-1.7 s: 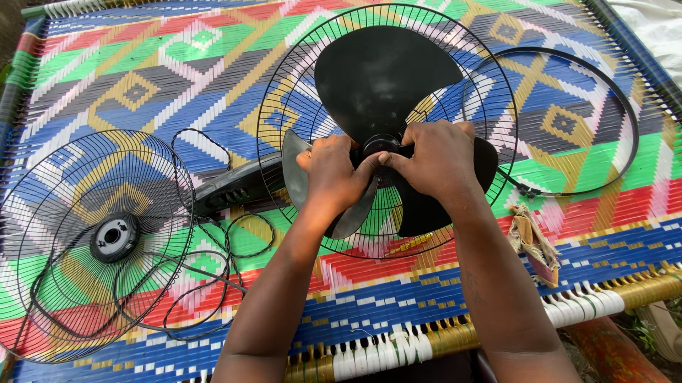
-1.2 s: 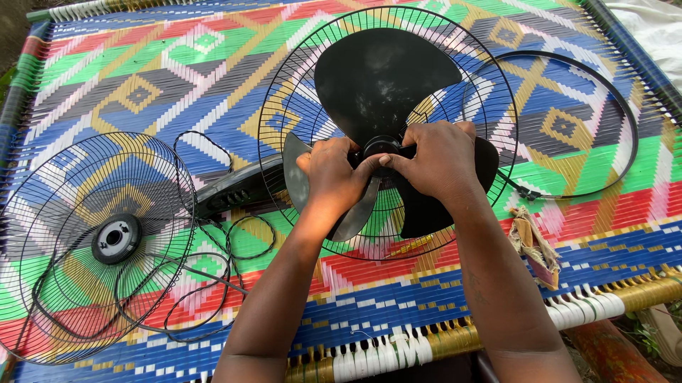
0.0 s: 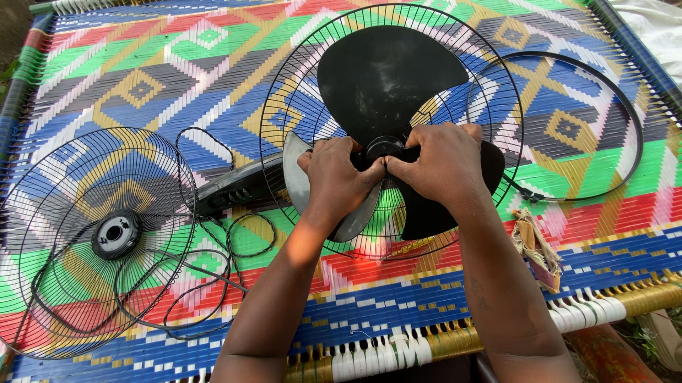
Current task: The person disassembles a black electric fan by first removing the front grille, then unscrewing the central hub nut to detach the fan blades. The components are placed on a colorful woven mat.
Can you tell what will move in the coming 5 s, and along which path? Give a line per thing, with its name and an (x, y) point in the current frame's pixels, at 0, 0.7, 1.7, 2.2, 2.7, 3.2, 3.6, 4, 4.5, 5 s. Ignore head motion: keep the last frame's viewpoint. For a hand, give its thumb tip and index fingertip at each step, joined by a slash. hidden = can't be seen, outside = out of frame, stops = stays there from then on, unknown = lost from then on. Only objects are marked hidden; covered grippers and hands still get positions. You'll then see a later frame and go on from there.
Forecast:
black three-blade fan propeller: (385, 153) (385, 157) (390, 169) (391, 172) (388, 171) (384, 169) (389, 166) (389, 167) (393, 174) (391, 173)
black fan body with rear grille: (387, 148) (388, 152) (388, 161) stops
left hand: (385, 166)/(359, 157) (383, 165)/(364, 159) (400, 188)/(370, 167) (394, 191)/(364, 168) (380, 165)/(361, 168) (395, 185)/(356, 149) (372, 183)/(404, 135) (373, 169)/(403, 138) (372, 170)/(413, 143) (370, 171)/(410, 151)
right hand: (385, 165)/(412, 152) (386, 167)/(411, 156) (535, 104)/(445, 132) (480, 122)/(442, 135) (390, 193)/(419, 169) (438, 155)/(439, 136) (431, 163)/(418, 152) (426, 168)/(412, 159) (430, 171)/(430, 136) (422, 174)/(417, 169)

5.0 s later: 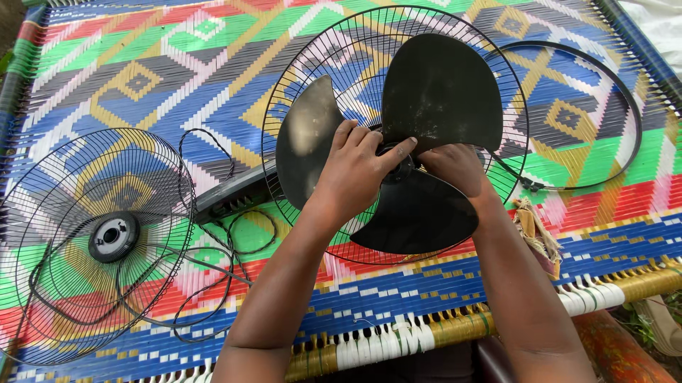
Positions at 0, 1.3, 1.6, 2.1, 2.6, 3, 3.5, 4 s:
black three-blade fan propeller: (394, 162) (369, 166) (384, 160) (345, 149) (270, 121) (346, 163) (360, 203) (359, 164)
left hand: (373, 160)/(413, 139) (356, 177)/(392, 131) (362, 155)/(402, 128) (361, 192)/(346, 105) (246, 160)/(311, 119) (308, 194)/(327, 168) (330, 202)/(343, 173) (330, 166)/(346, 138)
right hand: (424, 163)/(418, 159) (415, 153)/(400, 139) (408, 167)/(410, 158) (392, 183)/(395, 131) (392, 184)/(394, 130) (393, 174)/(397, 140) (389, 181)/(395, 130) (457, 130)/(456, 116)

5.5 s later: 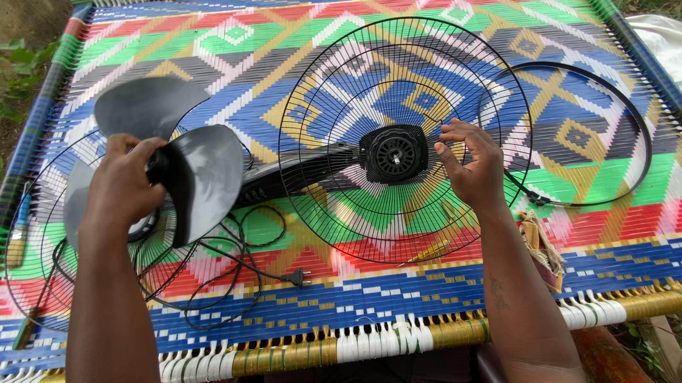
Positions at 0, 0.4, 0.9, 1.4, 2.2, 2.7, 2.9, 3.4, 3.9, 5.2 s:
black three-blade fan propeller: (156, 170) (127, 191) (116, 208) stops
blue-handled paintbrush: (20, 224) (20, 224) (20, 224) (20, 224) (20, 224) (20, 224) (30, 217) (61, 190) (114, 147) (398, 284)
left hand: (156, 189)/(160, 142) (132, 214)/(128, 172) (104, 227)/(81, 188) (40, 307)/(26, 309) (43, 273)/(23, 272) (44, 271)/(29, 271) unknown
right hand: (436, 145)/(443, 140) (434, 147)/(442, 140) (435, 148)/(444, 140) (431, 148)/(441, 140) (430, 149)/(440, 141) (430, 148)/(439, 141) (430, 149)/(440, 141) (430, 149)/(439, 142) (425, 153)/(436, 142) (394, 185)/(416, 136)

